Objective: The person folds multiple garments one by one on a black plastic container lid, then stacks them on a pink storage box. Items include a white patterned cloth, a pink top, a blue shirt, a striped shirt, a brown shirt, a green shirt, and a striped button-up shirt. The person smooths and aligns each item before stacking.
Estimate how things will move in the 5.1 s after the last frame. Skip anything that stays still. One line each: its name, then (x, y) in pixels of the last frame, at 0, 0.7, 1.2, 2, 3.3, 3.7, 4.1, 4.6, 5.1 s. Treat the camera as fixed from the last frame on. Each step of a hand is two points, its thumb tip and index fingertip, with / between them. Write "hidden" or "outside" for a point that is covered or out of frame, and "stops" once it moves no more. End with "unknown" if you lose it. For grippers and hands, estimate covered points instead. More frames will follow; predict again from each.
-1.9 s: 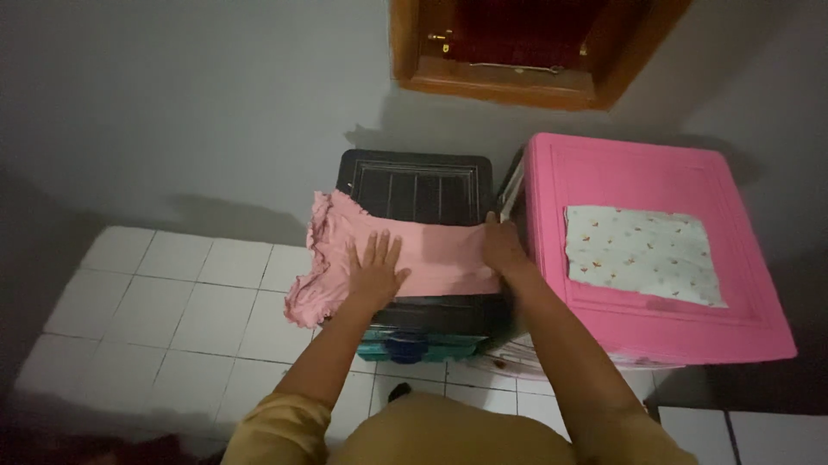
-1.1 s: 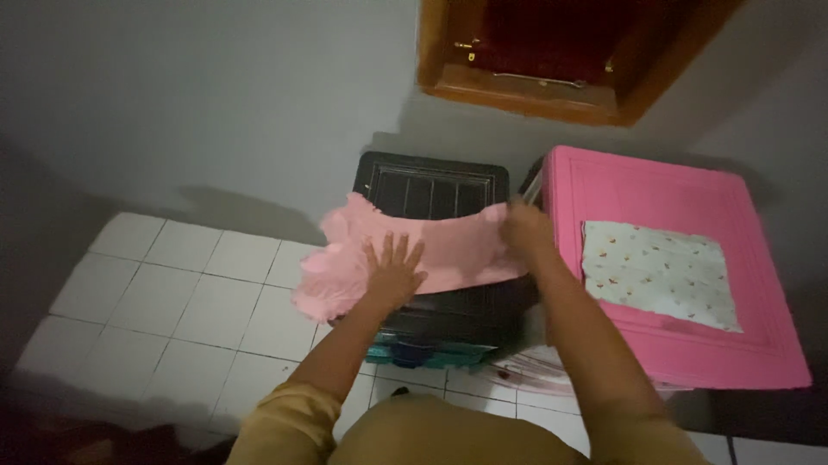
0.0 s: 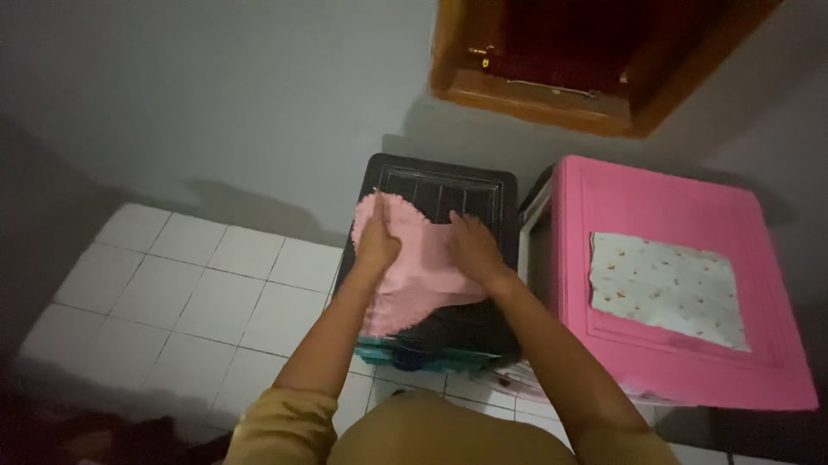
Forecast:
pink ruffled top: (414, 262) (408, 248) (410, 247) (415, 243) (521, 210) (678, 199) (616, 237) stops
left hand: (389, 233)/(376, 194) (434, 253)/(424, 217) (435, 255)/(426, 222) (435, 260)/(428, 225) (491, 186)/(489, 151) (640, 196)/(638, 135) (573, 239)/(573, 203) (598, 231)/(599, 201) (599, 239)/(593, 208)
right hand: (450, 243)/(452, 213) (457, 242)/(461, 217) (445, 242)/(449, 218) (455, 245)/(464, 220) (596, 225)/(602, 201) (714, 211)/(732, 177) (635, 246)/(641, 222) stops

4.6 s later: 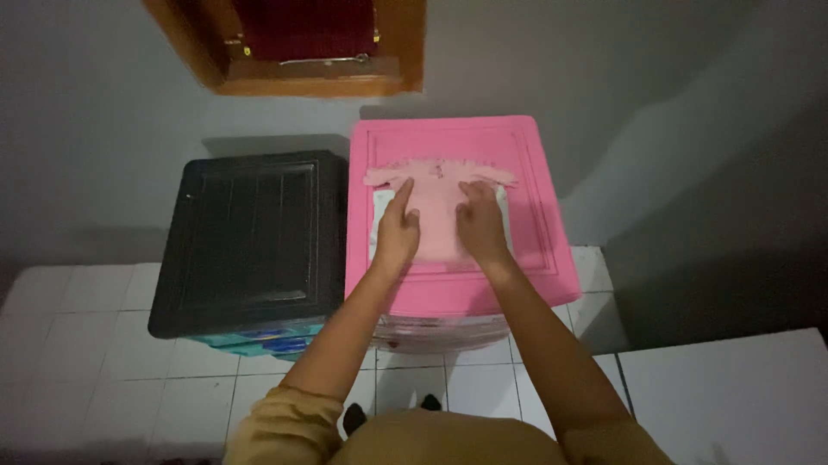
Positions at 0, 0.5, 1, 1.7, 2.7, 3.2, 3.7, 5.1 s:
pink ruffled top: (437, 211) (439, 212) (432, 200) (420, 175) (430, 223) (428, 222) (461, 223) (461, 223)
left hand: (415, 213)/(408, 182) (424, 219)/(416, 188) (411, 225)/(399, 185) (397, 207)/(403, 169) (442, 227)/(434, 202) (443, 241)/(441, 207) (415, 255)/(405, 219) outside
right hand: (463, 209)/(462, 189) (464, 213)/(464, 192) (449, 229)/(431, 206) (508, 190)/(486, 176) (459, 217)/(469, 190) (449, 228)/(455, 202) (417, 240)/(417, 207) outside

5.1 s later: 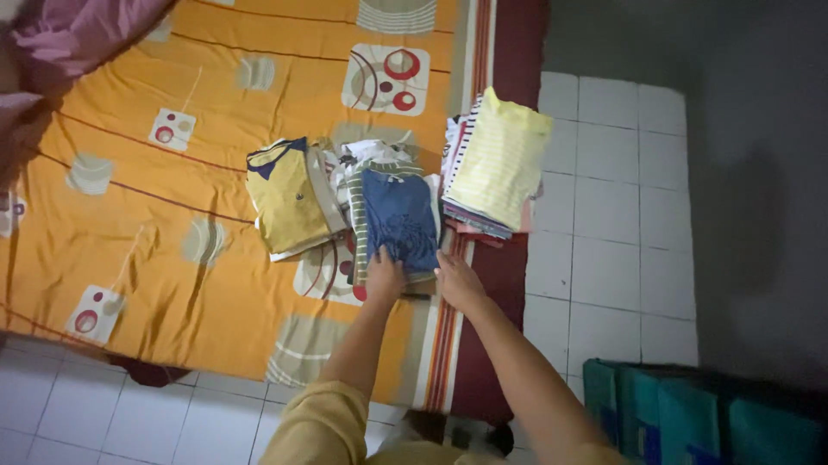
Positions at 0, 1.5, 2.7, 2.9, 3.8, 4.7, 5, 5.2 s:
blue shirt with white bow: (400, 222) outside outside outside outside outside outside outside
left hand: (400, 263)/(381, 246) outside outside outside outside outside outside outside
right hand: (437, 271)/(440, 252) outside outside outside outside outside outside outside

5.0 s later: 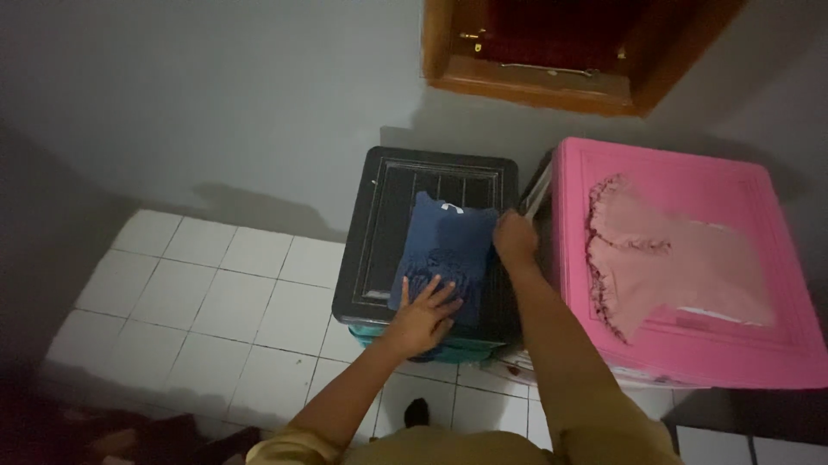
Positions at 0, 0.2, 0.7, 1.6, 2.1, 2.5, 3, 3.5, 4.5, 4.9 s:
blue shirt with white bow: (445, 258) (452, 263) (451, 257) (448, 244) (460, 273) (457, 273) (477, 258) (604, 219) (640, 230) (681, 272)
left hand: (445, 321)/(454, 302) (411, 268)/(405, 255) (401, 260)/(395, 251) (441, 276)/(435, 265) (471, 316)/(475, 290) (446, 261)/(449, 239) (451, 239)/(437, 215) (555, 224)/(572, 179) (619, 239)/(601, 207) (575, 273)/(558, 241)
right hand: (503, 216)/(505, 223) (484, 244)/(492, 254) (488, 261)/(496, 260) (491, 253)/(493, 243) (483, 261)/(484, 254) (494, 298)/(505, 257) (515, 292)/(531, 250) (689, 241)/(721, 191) (662, 235)/(682, 212) (612, 265)/(629, 229)

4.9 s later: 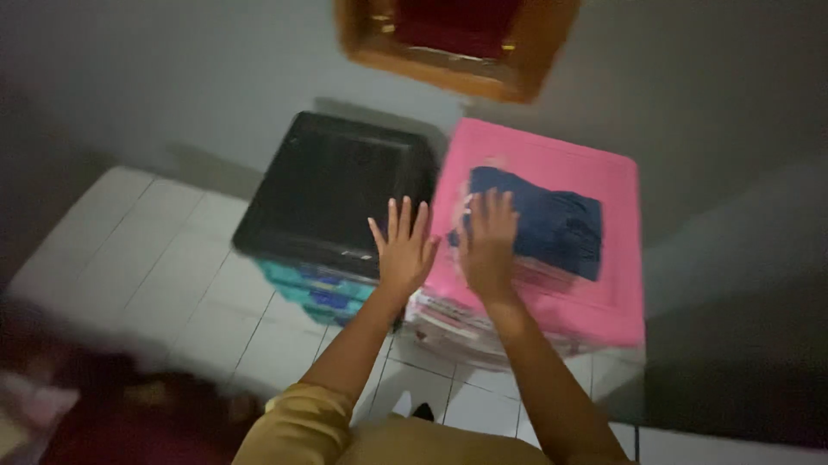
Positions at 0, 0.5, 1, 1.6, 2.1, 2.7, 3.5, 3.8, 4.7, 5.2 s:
green striped shirt with white sleeves: hidden outside outside outside outside (112, 342) (311, 212) (308, 194) (323, 190) (331, 208)
left hand: (434, 237)/(421, 205) (224, 371)/(194, 349) outside outside outside (134, 282)/(151, 281) (366, 273)/(366, 245) (361, 226)/(357, 195) (335, 264)/(360, 236) (332, 180)/(329, 177)
right hand: (460, 230)/(479, 198) (234, 361)/(220, 333) outside outside (36, 459)/(66, 448) (224, 270)/(233, 243) (383, 236)/(401, 213) (386, 209)/(406, 189) (404, 214)/(408, 203) (395, 191)/(404, 185)

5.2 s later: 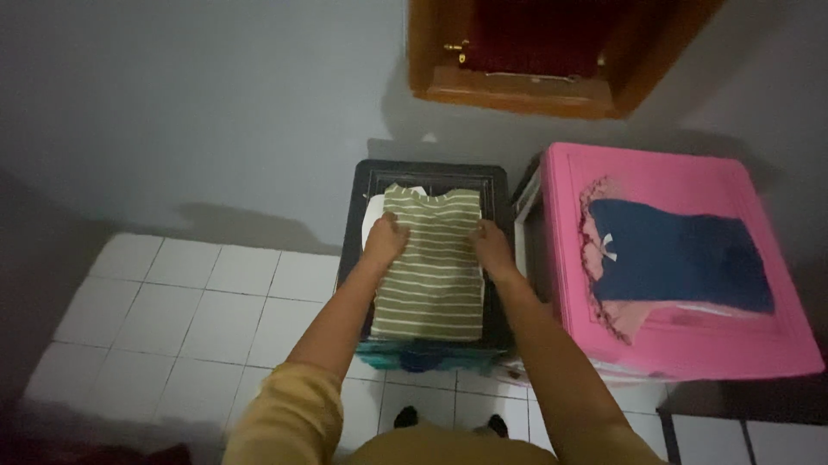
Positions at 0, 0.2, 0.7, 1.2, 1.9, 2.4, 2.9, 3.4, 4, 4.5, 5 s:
green striped shirt with white sleeves: (430, 262) (430, 271) (430, 269) (424, 276) (424, 276) (416, 273) (407, 189) (416, 273) (419, 272) (425, 264) (451, 238)
left hand: (404, 228)/(396, 225) (403, 220)/(390, 217) (402, 203)/(399, 200) (408, 289)/(416, 267) (449, 299)/(440, 249) (419, 270)/(424, 245) (357, 223)/(363, 184) (363, 324)/(375, 309) (379, 315)/(386, 296) (412, 288)/(422, 271) (479, 194)/(481, 153)
right hand: (472, 231)/(475, 222) (470, 222)/(477, 217) (469, 202)/(462, 200) (458, 270)/(447, 270) (465, 274)/(454, 254) (434, 332)/(427, 293) (485, 158)/(487, 138) (444, 331)/(419, 295) (472, 246)/(468, 228) (480, 241)/(483, 212) (506, 248)/(503, 236)

